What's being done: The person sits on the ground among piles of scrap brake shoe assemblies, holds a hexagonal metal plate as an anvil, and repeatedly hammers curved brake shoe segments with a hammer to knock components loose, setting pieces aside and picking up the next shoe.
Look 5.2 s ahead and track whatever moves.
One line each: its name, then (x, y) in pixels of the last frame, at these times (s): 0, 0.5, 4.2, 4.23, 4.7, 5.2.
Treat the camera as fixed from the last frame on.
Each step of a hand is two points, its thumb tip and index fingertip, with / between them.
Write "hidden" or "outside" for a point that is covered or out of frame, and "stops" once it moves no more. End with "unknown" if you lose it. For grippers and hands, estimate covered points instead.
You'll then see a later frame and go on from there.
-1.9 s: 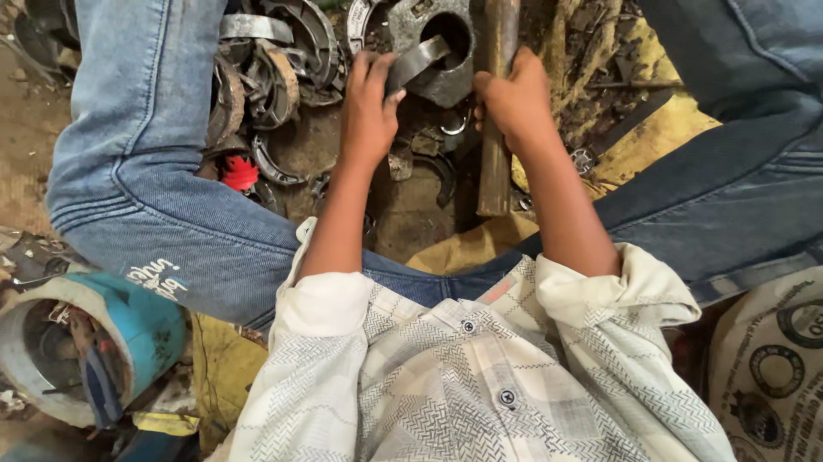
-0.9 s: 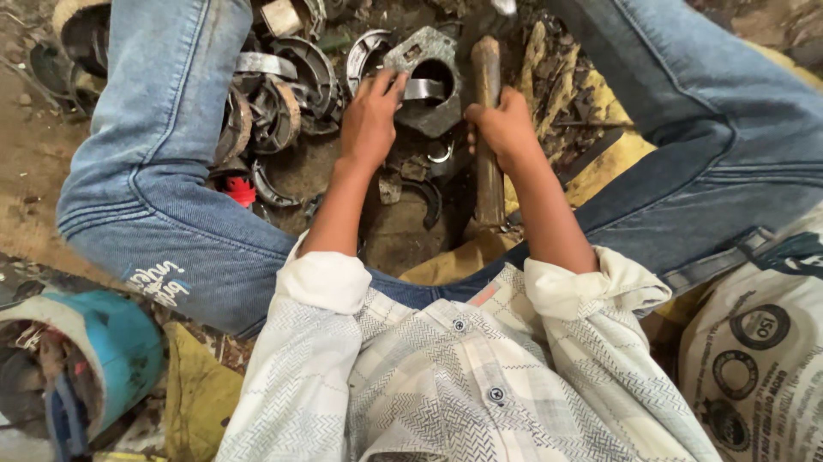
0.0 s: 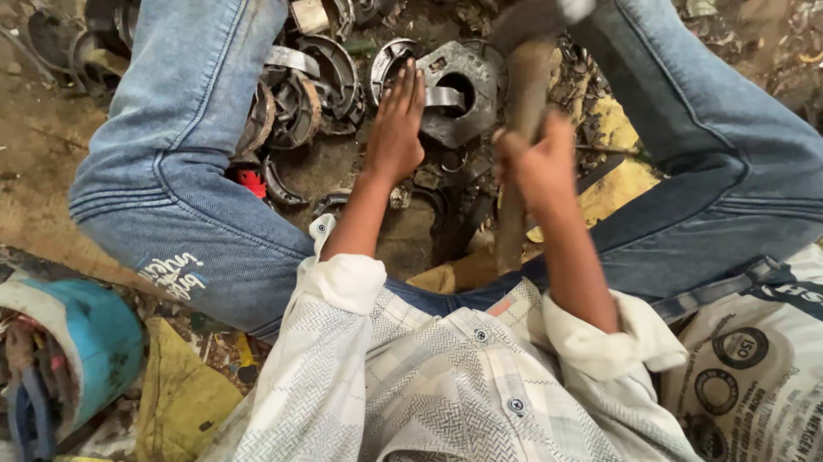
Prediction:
ball-peen hammer with wooden handle: (525, 109) (503, 142) (640, 170) (638, 171) (523, 139) (532, 142)
curved metal brake shoe: (437, 98) (434, 101) (457, 118) (458, 118) (425, 117) (419, 111)
left hand: (401, 128)/(419, 65) (414, 117)/(412, 76) (454, 124)/(410, 120) (454, 124)/(410, 120) (398, 127)/(399, 111) (398, 141)/(386, 91)
right hand: (506, 135)/(522, 118) (486, 157)/(497, 143) (601, 128)/(618, 113) (608, 126)/(624, 111) (506, 152)/(515, 150) (518, 164)/(526, 147)

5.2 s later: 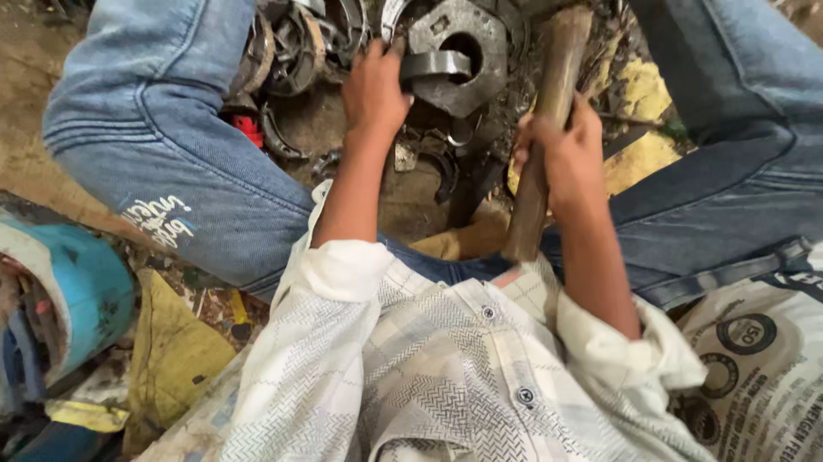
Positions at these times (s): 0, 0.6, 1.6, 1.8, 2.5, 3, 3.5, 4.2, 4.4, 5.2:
ball-peen hammer with wooden handle: (553, 103) (535, 111) (631, 38) (635, 82) (595, 71) (604, 88) (578, 101) (514, 91) (543, 70) (529, 83)
curved metal brake shoe: (432, 64) hidden (402, 56) (367, 77) (425, 66) (467, 57) (457, 76) (446, 59) (450, 68) (460, 54)
left hand: (407, 97)/(397, 39) (287, 12)/(278, 35) (394, 77)/(356, 19) (363, 91)/(347, 57) unknown
right hand: (536, 127)/(546, 109) (522, 149)/(541, 118) (606, 77)/(628, 49) (621, 62)/(658, 37) (579, 87)/(602, 72) (586, 119)/(599, 111) (564, 123)/(573, 115) (508, 125)/(517, 105) (529, 106)/(535, 79) (518, 122)/(528, 102)

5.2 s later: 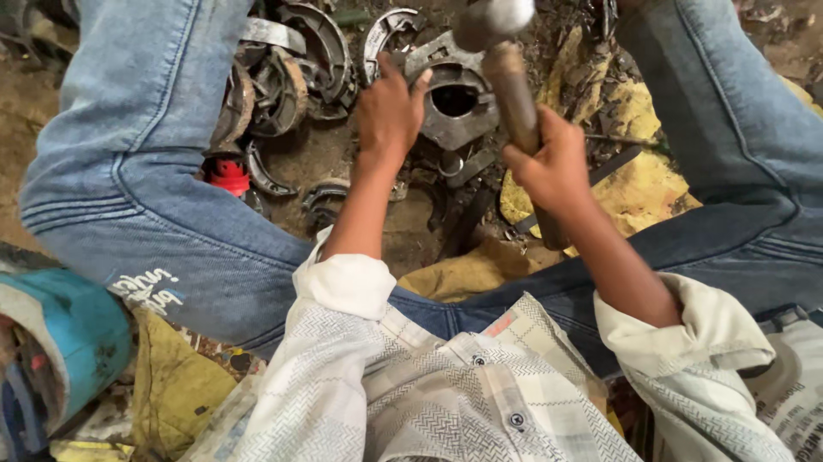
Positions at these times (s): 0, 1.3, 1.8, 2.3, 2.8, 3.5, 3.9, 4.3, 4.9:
ball-peen hammer with wooden handle: (518, 109) (541, 81) (512, 92) (512, 72) (525, 104) (503, 95) (547, 103) (536, 77) (528, 103)
curved metal brake shoe: (449, 77) (459, 65) (435, 48) (432, 53) (439, 55) (436, 40) (461, 61) (471, 47) (467, 46)
left hand: (430, 75)/(385, 61) (448, 85)/(414, 38) (433, 84)/(422, 90) (428, 70)/(396, 44) (432, 77)/(406, 54) (430, 81)/(419, 58) (443, 24)/(417, 27) (439, 22)/(436, 52) (428, 3)/(431, 52)
right hand: (509, 149)/(518, 127) (526, 115)/(541, 99) (508, 124)/(521, 109) (503, 96)/(516, 92) (503, 123)/(516, 105) (496, 115)/(514, 91) (525, 125)/(536, 113) (516, 119)/(526, 100) (511, 128)/(520, 116)

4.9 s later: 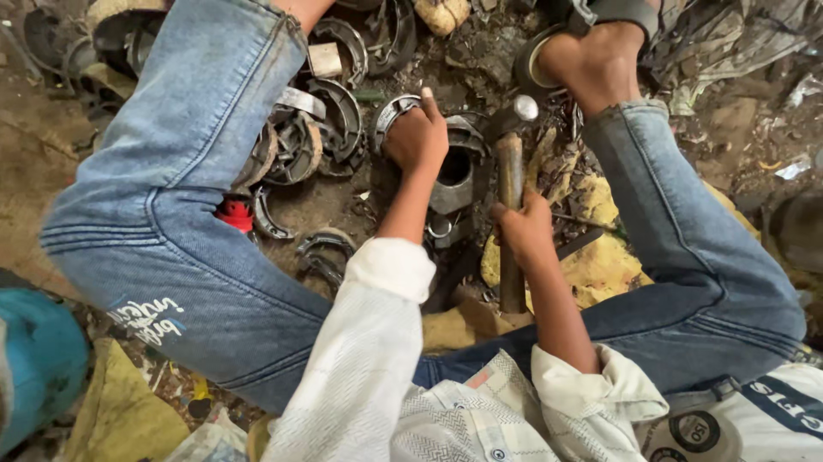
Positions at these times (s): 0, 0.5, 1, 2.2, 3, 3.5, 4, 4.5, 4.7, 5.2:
ball-peen hammer with wooden handle: (511, 186) (505, 174) (539, 161) (501, 191) (515, 203) (505, 202) (493, 195) (493, 197) (494, 194) (506, 171)
curved metal brake shoe: (460, 132) (463, 141) (464, 145) (456, 155) (457, 151) (436, 170) (434, 178) (438, 168) (436, 168) (428, 152)
left hand: (430, 94)/(428, 132) (436, 106)/(433, 132) (435, 103)/(432, 127) (427, 101)/(424, 124) (438, 106)/(430, 125) (401, 177)/(423, 147) (395, 181)/(417, 159) (407, 173)/(433, 152) (417, 189)/(438, 155) (493, 281)/(494, 244)
right hand: (494, 205)/(503, 196) (494, 199)/(510, 180) (513, 198)/(527, 182) (492, 216)/(503, 206) (500, 224)/(509, 220) (489, 201)/(492, 203) (476, 200)/(480, 200) (474, 202)/(478, 203) (474, 199)/(479, 201) (486, 199)/(501, 179)

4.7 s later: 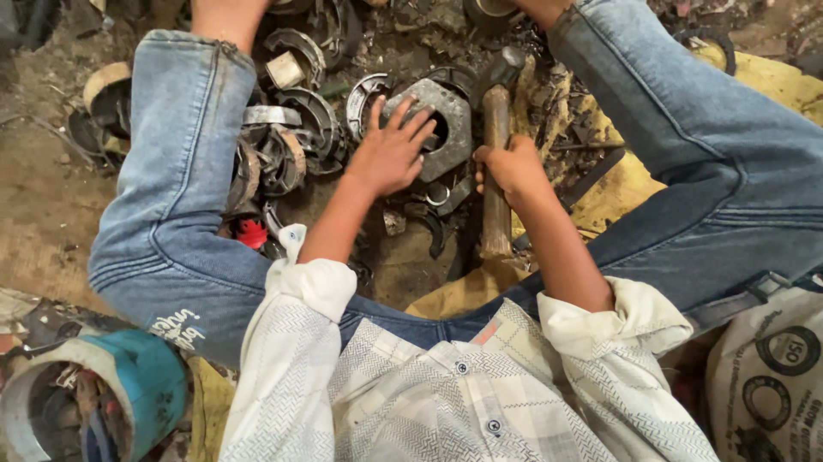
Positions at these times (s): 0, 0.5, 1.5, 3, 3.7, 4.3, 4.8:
ball-peen hammer with wooden handle: (496, 141) (490, 112) (526, 73) (603, 66) (602, 64) (596, 89) (504, 132)
left hand: (419, 160)/(430, 120) (507, 230)/(505, 192) (558, 174)/(541, 180) (613, 207)/(577, 166) (580, 196)/(557, 175) (586, 205)/(560, 177) (530, 224)/(521, 208)
right hand: (476, 153)/(484, 153) (476, 148)/(489, 122) (474, 151)/(481, 121) (545, 165)/(557, 146) (517, 148)/(527, 138) (530, 159)/(531, 158) (480, 198)/(496, 175)

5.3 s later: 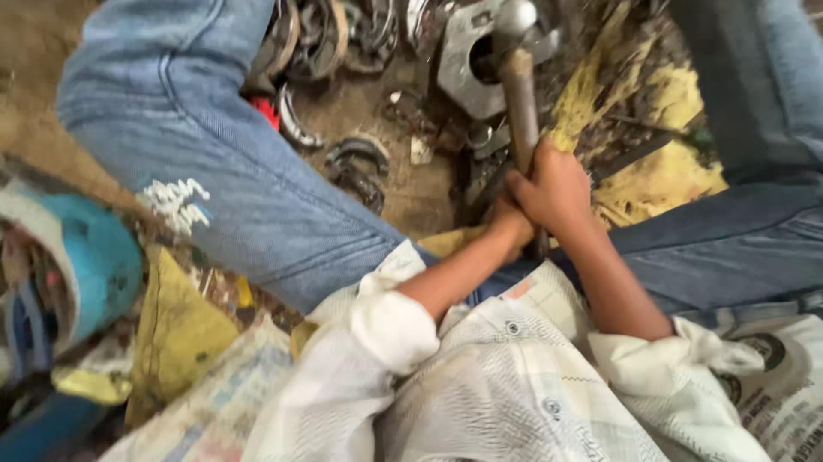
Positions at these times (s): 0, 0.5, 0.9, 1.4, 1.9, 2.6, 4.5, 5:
ball-peen hammer with wooden handle: (521, 109) (763, 86) (551, 94) (777, 90) (781, 89) (627, 64) (742, 45) (593, 39)
left hand: (559, 198)/(547, 184) (677, 198)/(659, 169) (572, 197)/(557, 180) (735, 155)/(730, 98) (777, 176)/(769, 93) (634, 167)/(617, 130) (732, 107)/(721, 55) (565, 135)/(544, 126)
right hand: (509, 175)/(540, 166) (672, 103)/(666, 97) (529, 164)/(557, 161) (662, 72)/(709, 40) (638, 91)/(673, 68) (586, 127)/(601, 103) (732, 31)/outside (563, 96)/(586, 71)

